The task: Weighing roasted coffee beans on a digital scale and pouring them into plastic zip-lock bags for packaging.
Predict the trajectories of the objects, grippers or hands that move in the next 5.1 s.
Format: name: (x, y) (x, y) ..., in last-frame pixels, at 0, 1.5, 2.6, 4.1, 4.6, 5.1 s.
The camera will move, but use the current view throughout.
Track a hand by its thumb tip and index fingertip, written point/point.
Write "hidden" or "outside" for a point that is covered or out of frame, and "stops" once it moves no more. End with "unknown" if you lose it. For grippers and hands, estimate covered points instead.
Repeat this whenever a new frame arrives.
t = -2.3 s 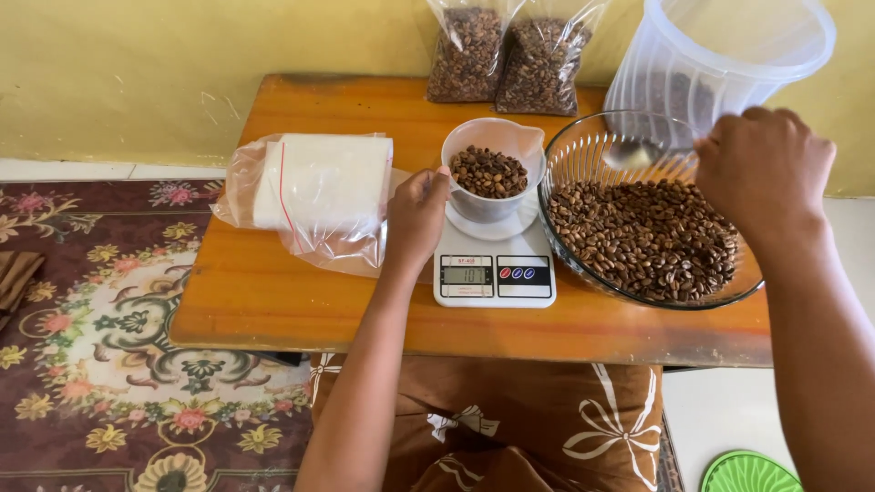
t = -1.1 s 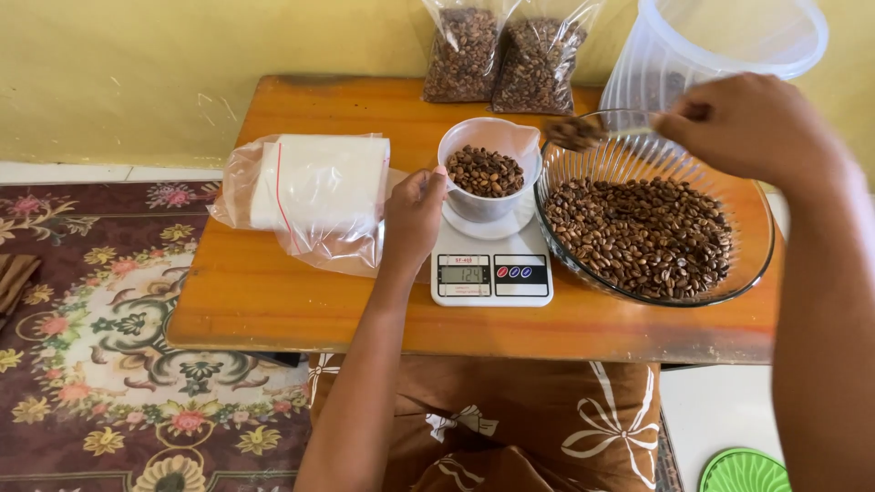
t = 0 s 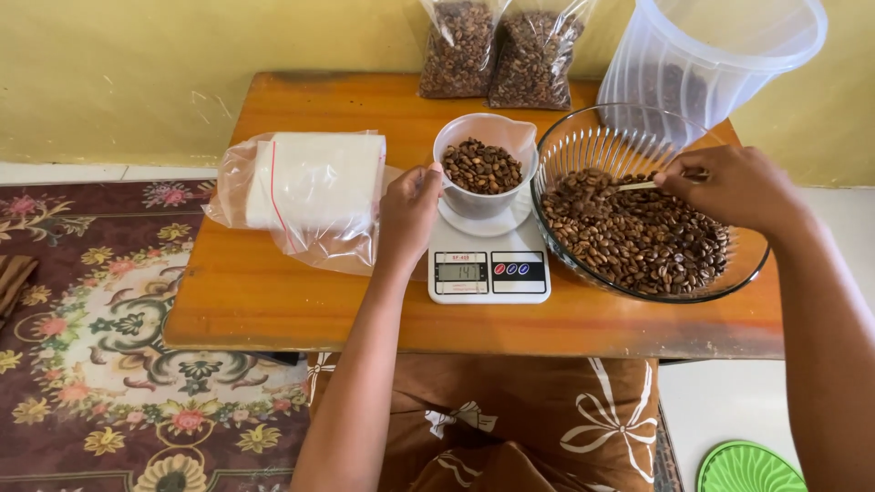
metal spoon: (629, 187) (631, 200) (561, 103) (535, 133) (647, 178) (642, 183)
right hand: (656, 175)/(674, 196) (655, 192)/(655, 201) (603, 102)/(607, 111) (566, 124)/(580, 124) (692, 174)/(683, 173) (680, 174)/(704, 204)

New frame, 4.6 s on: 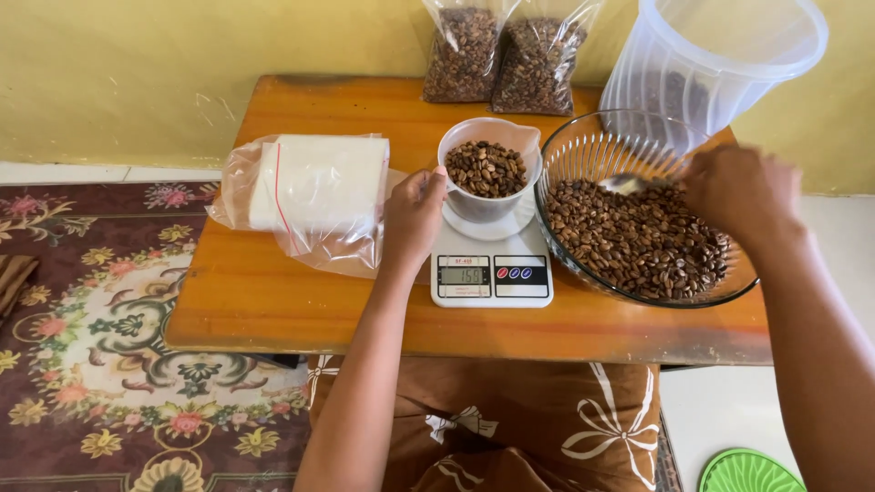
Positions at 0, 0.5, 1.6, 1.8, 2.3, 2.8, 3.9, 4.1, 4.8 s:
metal spoon: (652, 183) (648, 188) (650, 177) (642, 212) (662, 232) stops
clear plastic measuring cup: (488, 168) (490, 167) (488, 168) (490, 170) (490, 170) (490, 170) (490, 170) (490, 170) (486, 134)
clear zip-lock bag with red seal: (339, 213) (339, 213) (339, 213) (339, 213) (349, 214) (365, 231) (361, 206) (373, 207) (387, 216)
left hand: (441, 169)/(443, 202) (441, 170)/(441, 202) (437, 175)/(445, 212) (368, 178)/(390, 198) (296, 185)/(289, 184) (345, 214)/(340, 161) (317, 201)/(328, 178) (365, 201)/(340, 168) (371, 187)/(369, 150)
right hand: (697, 180)/(687, 179) (686, 180)/(710, 210) (696, 172)/(704, 172) (679, 206)/(696, 207) (469, 215)/(478, 226) (373, 209)/(377, 190) (438, 197)/(438, 198) (475, 201)/(446, 218) (568, 140)/(549, 188)

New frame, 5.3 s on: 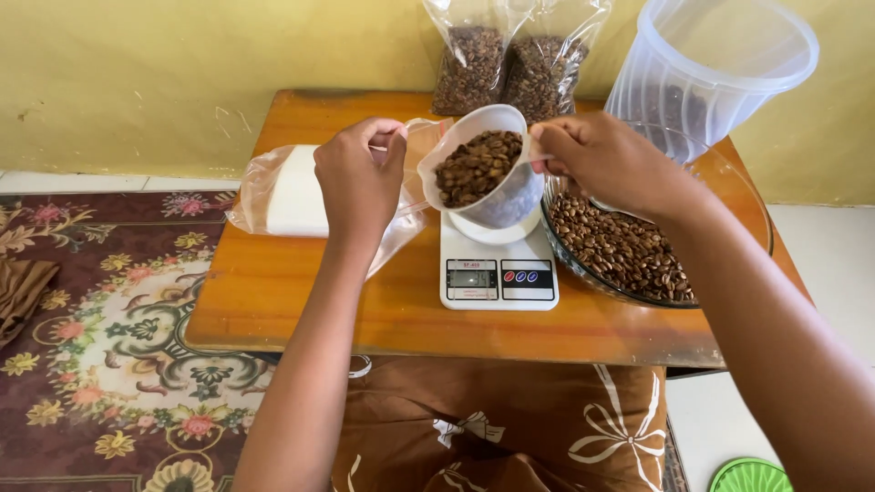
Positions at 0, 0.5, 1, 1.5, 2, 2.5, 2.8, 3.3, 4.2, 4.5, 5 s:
clear plastic measuring cup: (483, 168) (473, 136) (479, 129) (462, 127) (436, 133) (426, 134) (415, 146) (412, 98) (455, 161) (473, 123) (496, 178)
clear zip-lock bag with red seal: (407, 202) (403, 216) (402, 222) (400, 226) (387, 229) (386, 228) (388, 228) (392, 236) (411, 229) (406, 221) (408, 214)
left hand: (400, 135)/(402, 131) (399, 131)/(402, 128) (397, 131)/(407, 128) (386, 136)/(396, 130) (366, 138)/(382, 136) (365, 141)/(380, 136) (361, 143)/(372, 142) (359, 163)/(347, 175) (395, 134)/(402, 142) (379, 134)/(389, 132) (370, 134)/(376, 130)
right hand: (544, 132)/(536, 173) (491, 77)/(507, 131) (478, 65)/(502, 108) (441, 69)/(465, 113) (395, 88)/(427, 115) (389, 100)/(406, 89) (370, 93)/(374, 101) (338, 121)/(337, 140) (408, 108)/(435, 107) (522, 95)/(541, 145) (536, 215)/(515, 229)

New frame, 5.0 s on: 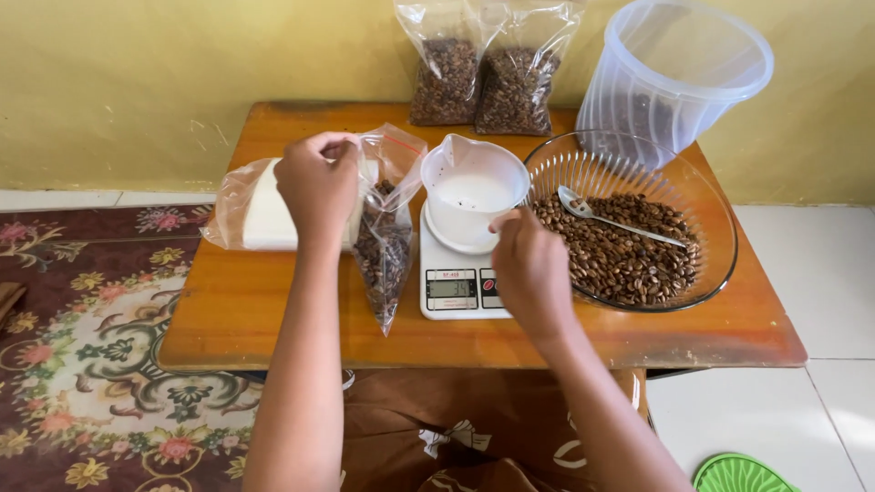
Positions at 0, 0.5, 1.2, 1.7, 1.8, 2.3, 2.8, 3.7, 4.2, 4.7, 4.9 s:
metal spoon: (615, 223) (615, 223) (617, 219) (612, 207) (611, 192) (615, 207) (632, 186) (640, 155) (620, 200) (602, 147) (539, 145)
clear zip-lock bag with red seal: (386, 228) (372, 227) (361, 197) stops
left hand: (347, 147)/(354, 143) (323, 151)/(321, 151) (481, 219)/(482, 238) (419, 205)/(421, 234) (415, 202)/(410, 230) (417, 188)/(430, 218) stops
right hand: (514, 224)/(495, 238) (488, 217)/(484, 233) (676, 232)/(651, 232) (644, 224)/(657, 232) (668, 193)/(664, 185) (647, 192)/(650, 207) (691, 165)/(674, 174) (710, 167)/(689, 156) (660, 182)/(672, 209) (670, 122)/(706, 155) (593, 127)/(579, 131)

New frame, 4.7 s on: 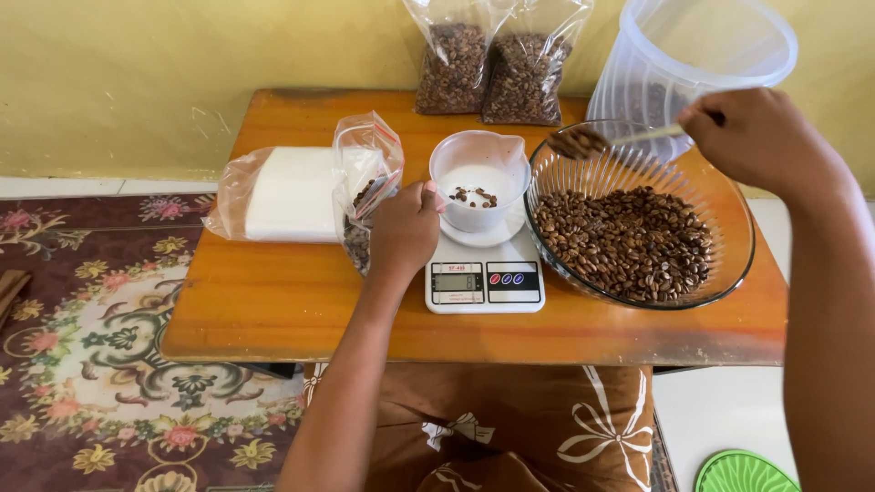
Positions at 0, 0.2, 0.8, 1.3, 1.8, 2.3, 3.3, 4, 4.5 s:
metal spoon: (618, 139) (553, 137) (626, 199) (638, 192) (552, 139) (631, 185) (571, 148) (632, 199) (635, 200)
right hand: (688, 114)/(726, 149) (608, 118)/(592, 122) (670, 186)/(655, 188) (696, 174)/(687, 185) (614, 121)/(600, 126) (688, 185)/(670, 178) (636, 125)/(646, 160) (680, 203)/(669, 202) (694, 194)/(704, 225)

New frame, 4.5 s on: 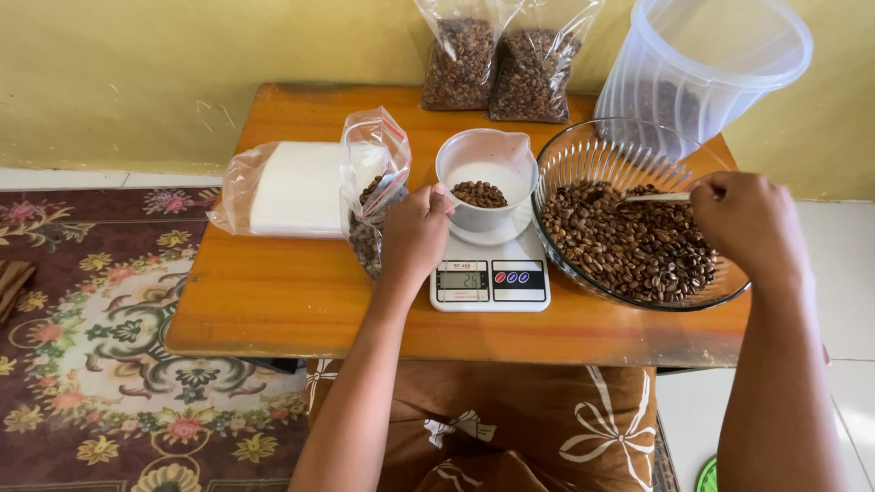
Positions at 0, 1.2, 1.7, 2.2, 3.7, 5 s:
metal spoon: (645, 198) (631, 207) (642, 167) (587, 122) (592, 126) (587, 143)
right hand: (705, 193)/(715, 225) (678, 193)/(679, 212) (711, 159)/(728, 192) (661, 114)/(645, 116) (662, 119)/(654, 127) (650, 121)/(664, 167)

